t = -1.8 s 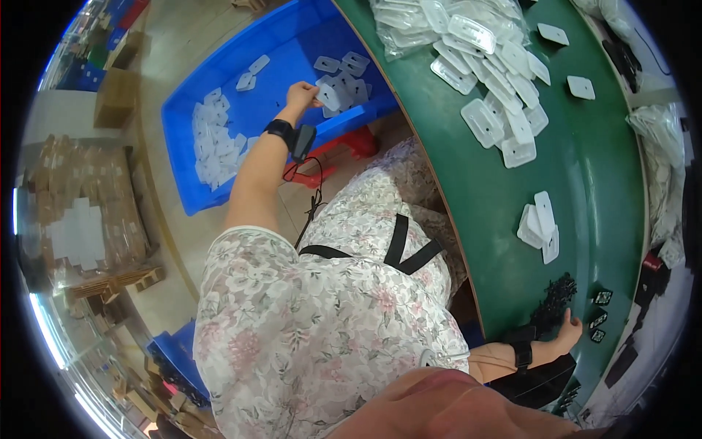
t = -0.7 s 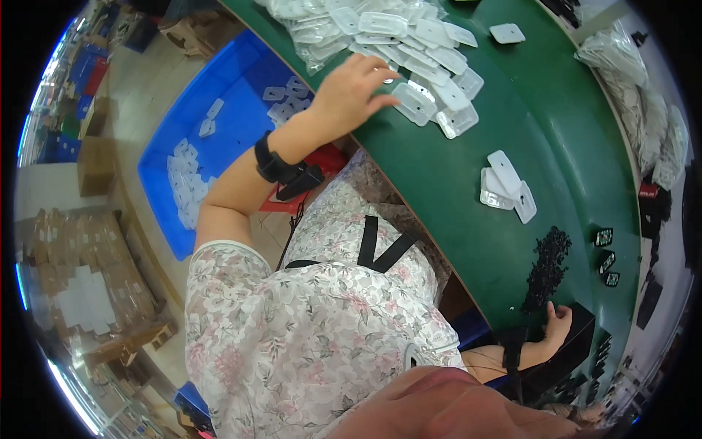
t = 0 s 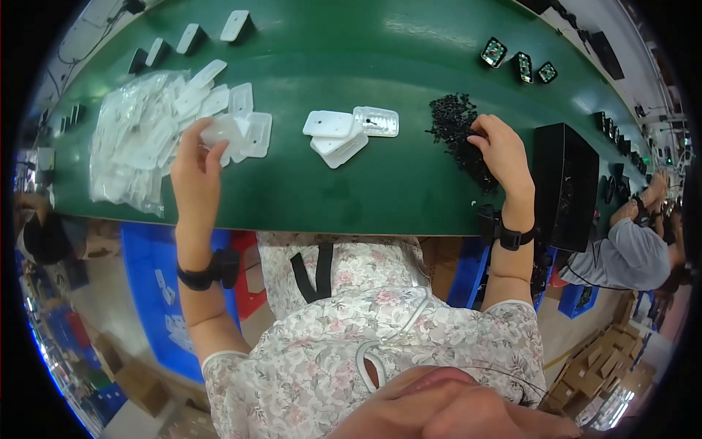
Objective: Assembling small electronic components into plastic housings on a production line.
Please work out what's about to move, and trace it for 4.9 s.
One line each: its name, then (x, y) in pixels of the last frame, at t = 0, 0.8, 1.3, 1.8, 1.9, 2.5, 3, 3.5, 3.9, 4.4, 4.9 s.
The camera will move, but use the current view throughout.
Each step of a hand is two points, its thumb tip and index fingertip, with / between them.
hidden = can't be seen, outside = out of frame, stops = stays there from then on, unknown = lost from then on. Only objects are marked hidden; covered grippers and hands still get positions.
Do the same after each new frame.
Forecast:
white plastic cover: (223, 135) (373, 108) (374, 107) (378, 104) (380, 96) (387, 100) (385, 99) (384, 98) (385, 100) (385, 111) (353, 144)
small black button: hidden (461, 100) (377, 103) (382, 104) (380, 103) (385, 109) (381, 107) (381, 108) (381, 111) (369, 125) (356, 140)
left hand: (221, 142)/(211, 124) (356, 102)/(366, 86) (367, 107)/(375, 97) (373, 108)/(376, 93) (371, 106)/(374, 94) (377, 116)/(378, 109) (373, 113)/(373, 111) (371, 112)/(373, 109) (375, 115)/(374, 111) (379, 119)/(375, 120) (322, 156)/(327, 147)
right hand: (475, 136)/(482, 127) (469, 107)/(472, 103) (390, 103)/(391, 101) (394, 114)/(396, 110) (394, 114)/(397, 112) (397, 118)/(403, 118) (391, 116)/(397, 115) (390, 117)/(396, 116) (390, 113)/(394, 114) (391, 121)/(395, 112) (377, 147)/(377, 114)

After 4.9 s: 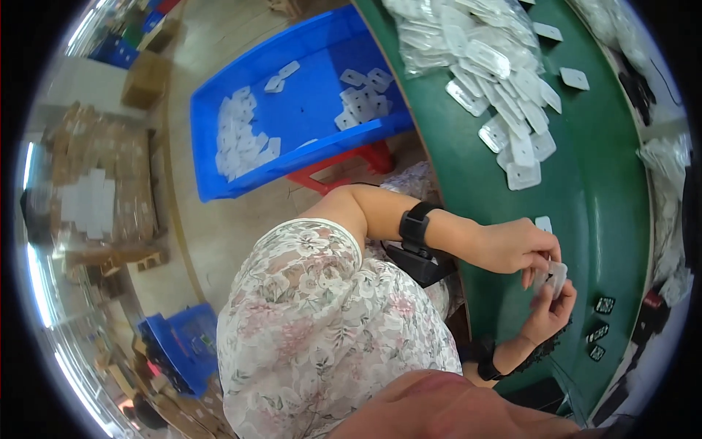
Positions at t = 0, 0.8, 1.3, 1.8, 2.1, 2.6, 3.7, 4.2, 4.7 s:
white plastic cover: (551, 278) (366, 92) hidden hidden hidden hidden hidden hidden hidden
white plastic cover: hidden hidden hidden hidden (585, 160) (581, 263) (571, 285) stops
left hand: (543, 261)/(549, 261) (368, 90)/(364, 92) (458, 59)/(460, 47) (504, 66)/(501, 44) (577, 166)/(588, 150) (584, 257)/(597, 257) (564, 271)/(570, 270) (564, 280)/(568, 279) (567, 279)/(564, 275)
right hand: (544, 288)/(562, 276) (580, 332)/(584, 332) (540, 353)/(543, 356) (540, 351)/(543, 352) (546, 348)/(548, 351) (577, 333)/(580, 329) (567, 291)/(568, 294) (567, 289)/(566, 293) (568, 293)/(576, 298)

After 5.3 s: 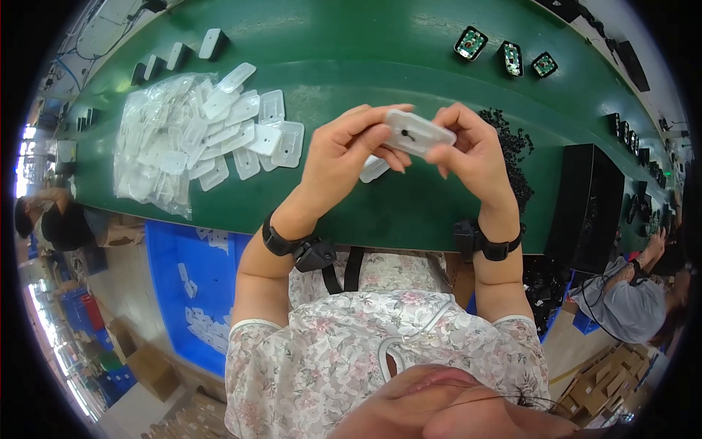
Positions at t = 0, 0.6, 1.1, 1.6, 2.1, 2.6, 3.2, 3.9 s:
white plastic cover: (419, 134) (207, 228) (220, 221) hidden hidden hidden hidden hidden
white plastic cover: (272, 108) (272, 108) (272, 108) (272, 108) (270, 108) (278, 91) (414, 119) (409, 117)
small black button: (406, 134) (204, 228) hidden hidden hidden hidden hidden hidden
small black button: hidden hidden hidden hidden (465, 96) (445, 93) (410, 127) (403, 121)
left hand: (380, 127)/(396, 111) (194, 233)/(195, 229) (213, 222)/(213, 221) (247, 127)/(247, 114) (269, 110)/(271, 78) (278, 94)/(269, 81) (402, 124)/(398, 133) (402, 130)/(402, 118)
right hand: (425, 144)/(431, 132) (492, 113)/(500, 108) (498, 102)/(505, 102) (489, 107)/(493, 109) (472, 95)/(476, 97) (452, 97)/(453, 95) (416, 127)/(420, 121) (417, 126)/(428, 123)

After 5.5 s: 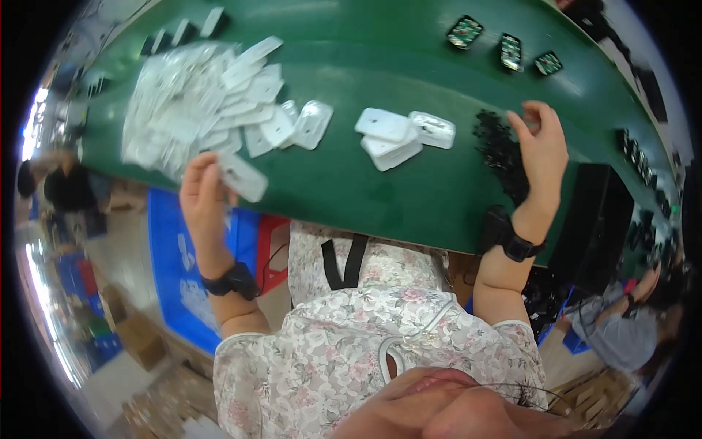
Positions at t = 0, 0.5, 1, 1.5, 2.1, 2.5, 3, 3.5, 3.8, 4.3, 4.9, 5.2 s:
white plastic cover: (241, 176) (237, 216) hidden hidden hidden hidden hidden hidden hidden hidden hidden hidden
white plastic cover: (311, 124) (311, 124) (311, 124) (311, 124) (317, 114) (316, 101) (455, 80) (457, 101) (471, 108) (472, 99) (471, 100) (467, 103)
small black button: (234, 172) (236, 215) hidden hidden hidden hidden hidden hidden hidden hidden hidden hidden
small black button: hidden hidden hidden (511, 97) (500, 95) (497, 90) (481, 105) (466, 109) (457, 113) (452, 109) stops
left hand: (216, 160)/(223, 148) (225, 211)/(225, 209) (180, 201)/(173, 195) (354, 133)/(375, 107) (333, 138)/(315, 104) (324, 115)/(322, 85) (447, 103)/(477, 79) (448, 119)/(458, 111) (443, 120)/(459, 106) (441, 113)/(447, 109) (445, 118)/(445, 113) (441, 111)/(440, 110)
right hand: (511, 120)/(527, 111) (523, 119)/(528, 120) (525, 107)/(528, 110) (509, 100)/(511, 90) (507, 99)/(505, 89) (502, 93)/(501, 91) (489, 113)/(496, 93) (464, 122)/(471, 105) (470, 121)/(477, 118) (466, 120)/(472, 119) (463, 113)/(470, 116) (470, 112)/(492, 104)

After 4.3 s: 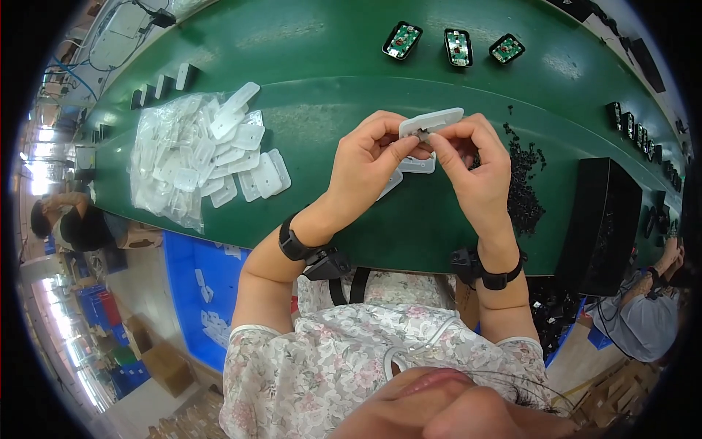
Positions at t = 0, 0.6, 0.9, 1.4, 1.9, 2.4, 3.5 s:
white plastic cover: (431, 123) (429, 125) (423, 129) (424, 157) (205, 241) (256, 243) hidden
small black button: (421, 132) (418, 135) (418, 133) (411, 157) (202, 242) hidden hidden
left hand: (410, 138)/(417, 132) (415, 142)/(414, 137) (408, 136)/(409, 135) (396, 164)/(408, 157) (194, 246)/(194, 238) (248, 238)/(249, 236) (251, 172)/(248, 163)
right hand: (436, 140)/(442, 138) (432, 133)/(439, 136) (438, 133)/(458, 119) (422, 167)/(434, 157) (503, 120)/(515, 105) (512, 118)/(513, 112) (481, 126)/(486, 125)

